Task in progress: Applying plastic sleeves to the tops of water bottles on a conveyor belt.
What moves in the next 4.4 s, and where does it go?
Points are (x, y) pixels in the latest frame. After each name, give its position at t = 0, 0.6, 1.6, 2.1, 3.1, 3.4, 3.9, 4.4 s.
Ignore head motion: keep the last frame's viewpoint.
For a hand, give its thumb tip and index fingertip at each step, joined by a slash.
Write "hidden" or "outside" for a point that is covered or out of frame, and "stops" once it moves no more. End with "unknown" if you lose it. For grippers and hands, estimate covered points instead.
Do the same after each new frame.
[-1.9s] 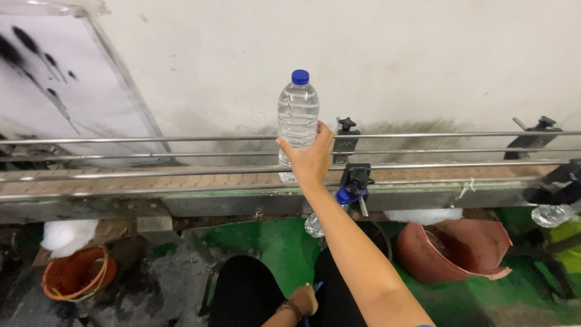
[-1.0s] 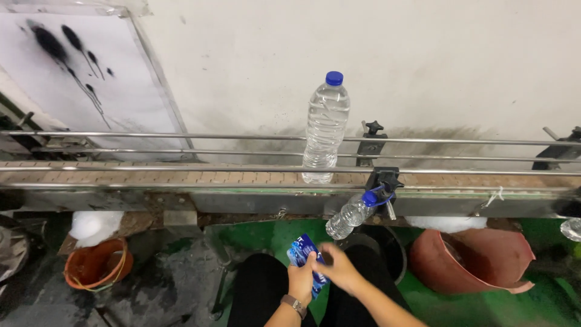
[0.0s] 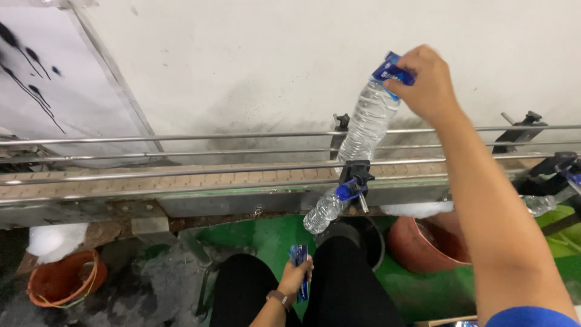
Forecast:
stack of blue plastic sleeves: (300, 268) (299, 266) (293, 265) (287, 259) (281, 259) (278, 259) (173, 142) (254, 220)
blue Summit sleeve: (392, 71) (418, 107) (490, 111) hidden hidden hidden hidden hidden
blue Summit sleeve: hidden hidden hidden hidden (298, 262) (303, 261) (279, 275) (224, 64)
left hand: (312, 261)/(311, 259) (309, 266)/(310, 261) (294, 258)/(294, 257) (290, 253)/(291, 255) (288, 257)/(290, 260) (284, 263)/(285, 258) (216, 139)/(158, 130) (256, 210)/(261, 203)
right hand: (386, 83)/(395, 68) (400, 124)/(447, 89) (293, 256)/(292, 257) (296, 265)/(290, 260) (296, 257)/(296, 258) (303, 250)/(304, 250) (281, 262)/(274, 260) (226, 79)/(229, 66)

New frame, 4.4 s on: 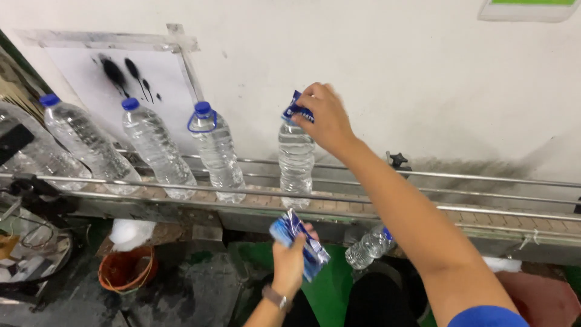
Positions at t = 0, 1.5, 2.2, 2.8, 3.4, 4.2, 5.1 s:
stack of blue plastic sleeves: (300, 242) (315, 262) (320, 279) (322, 264) (312, 278) (293, 267) (298, 281)
blue Summit sleeve: (298, 109) (575, 153) (575, 153) (575, 153) (575, 153) hidden hidden
blue Summit sleeve: hidden (348, 241) (385, 138) (431, 155) (431, 155) (431, 155) hidden
blue Summit sleeve: hidden hidden hidden hidden (332, 106) outside outside
blue Summit sleeve: hidden hidden hidden hidden hidden (316, 252) (321, 148)
left hand: (302, 233)/(308, 227) (328, 247)/(325, 251) (330, 268)/(325, 265) (328, 249)/(322, 242) (323, 267)/(324, 263) (300, 250)/(299, 246) (307, 270)/(302, 269)
right hand: (293, 118)/(297, 107) (356, 252)/(347, 252) (369, 156)/(395, 108) (341, 240)/(342, 210) (314, 121)/(321, 105) (304, 266)/(300, 254) (304, 165)/(337, 123)

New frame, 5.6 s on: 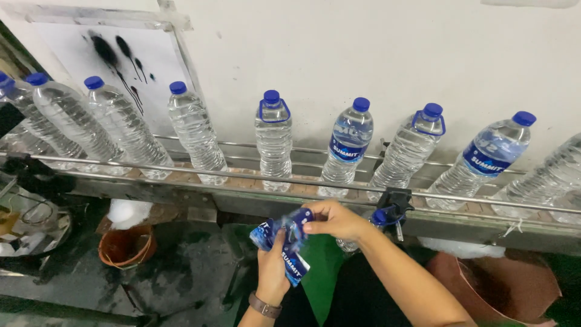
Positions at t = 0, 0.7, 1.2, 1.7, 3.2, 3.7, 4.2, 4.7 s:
stack of blue plastic sleeves: (280, 249) (300, 277) (308, 274) (307, 281) (301, 267) (299, 259) (310, 289) (308, 294)
blue Summit sleeve: (295, 227) (338, 118) (375, 140) (562, 161) (562, 161) (562, 161) (562, 161) hidden
blue Summit sleeve: hidden hidden hidden hidden (356, 141) (561, 174) stops
blue Summit sleeve: hidden hidden hidden hidden hidden (321, 215) (336, 135) (368, 153)
left hand: (282, 229)/(284, 224) (310, 269)/(303, 268) (318, 268)/(308, 265) (317, 273)/(315, 272) (308, 258)/(307, 257) (302, 240)/(303, 245) (319, 288)/(314, 284) (315, 289)/(309, 286)
right hand: (302, 230)/(298, 229) (324, 133)/(350, 81) (348, 158)/(393, 122) (326, 261)/(328, 247) (339, 156)/(385, 116) (315, 227)/(309, 225) (317, 141)/(325, 100) (354, 150)/(418, 116)

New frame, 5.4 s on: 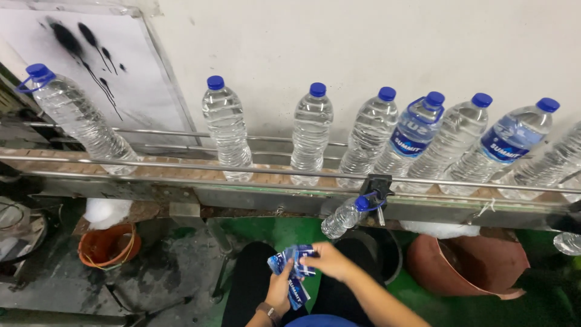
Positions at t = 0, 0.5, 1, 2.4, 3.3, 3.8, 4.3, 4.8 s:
stack of blue plastic sleeves: (289, 276) (295, 275) (292, 273) (288, 275) (294, 271) (295, 268) (299, 273) (304, 275)
blue Summit sleeve: (304, 259) (366, 87) (401, 128) (536, 141) (536, 141) hidden hidden hidden
blue Summit sleeve: hidden hidden hidden (304, 264) (328, 109) (368, 125) (400, 105) (400, 105)
left hand: (292, 259)/(295, 259) (302, 271)/(298, 267) (300, 269)/(298, 267) (295, 259)/(296, 258) (299, 265)/(297, 262) (300, 263)/(299, 260) (308, 268)/(305, 264) (314, 286)/(306, 282)
right hand: (300, 262)/(301, 260) (350, 97)/(358, 82) (370, 141)/(425, 116) (306, 260)/(305, 261) (317, 131)/(347, 73) (348, 144)/(399, 104) (368, 178)/(368, 170) (373, 178)/(370, 171)

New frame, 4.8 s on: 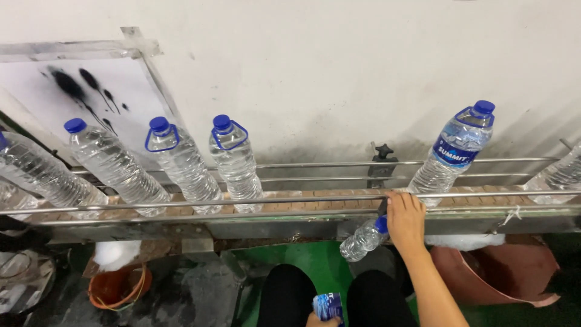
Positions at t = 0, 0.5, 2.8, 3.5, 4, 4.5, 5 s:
stack of blue plastic sleeves: (328, 308) (324, 305) hidden outside (326, 284) (301, 290) (308, 293)
blue Summit sleeve: hidden hidden hidden hidden (349, 285) (334, 272) (322, 165)
left hand: (339, 319)/(330, 315) (334, 306)/(327, 300) unknown
right hand: (391, 201)/(387, 193) (389, 199)/(386, 192) outside/(298, 316) (304, 306)/(298, 294) (341, 276)/(334, 274) (337, 269)/(328, 263) (310, 150)/(327, 108)

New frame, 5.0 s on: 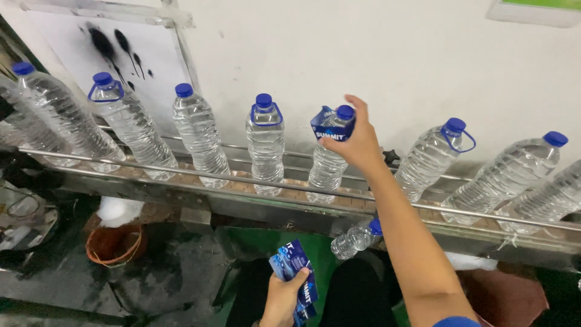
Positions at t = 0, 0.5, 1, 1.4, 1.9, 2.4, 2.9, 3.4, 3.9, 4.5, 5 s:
stack of blue plastic sleeves: (295, 275) (301, 277) (289, 279) (296, 284) (298, 287) (293, 284) (306, 288) (307, 289) (307, 290) (311, 284) (315, 288)
blue Summit sleeve: (332, 125) outside outside outside outside outside outside outside outside hidden hidden
blue Summit sleeve: hidden hidden (307, 246) (303, 107) (347, 151) (566, 176) stops
blue Summit sleeve: hidden hidden hidden hidden hidden (323, 236) (352, 131) (391, 143) (429, 157) (476, 164) (476, 164)
blue Summit sleeve: hidden hidden hidden hidden hidden hidden hidden hidden hidden (381, 155) (381, 130)
left hand: (307, 265)/(294, 260) (311, 266)/(301, 260) (295, 262)/(296, 259) (305, 277)/(298, 271) (306, 275)/(299, 271) (296, 263)/(299, 266) (316, 282)/(304, 280) (318, 286)/(304, 284) (320, 280)/(310, 277) (320, 267)/(318, 264) (326, 281)/(311, 278)
right hand: (321, 137)/(345, 99) (349, 185)/(393, 156) (308, 247)/(306, 245) (289, 123)/(298, 93) (324, 165)/(370, 131) (323, 233)/(316, 234) (330, 149)/(342, 104) (367, 161)/(411, 126) (397, 171)/(451, 145) (368, 169)/(366, 170) (368, 143)/(396, 99)

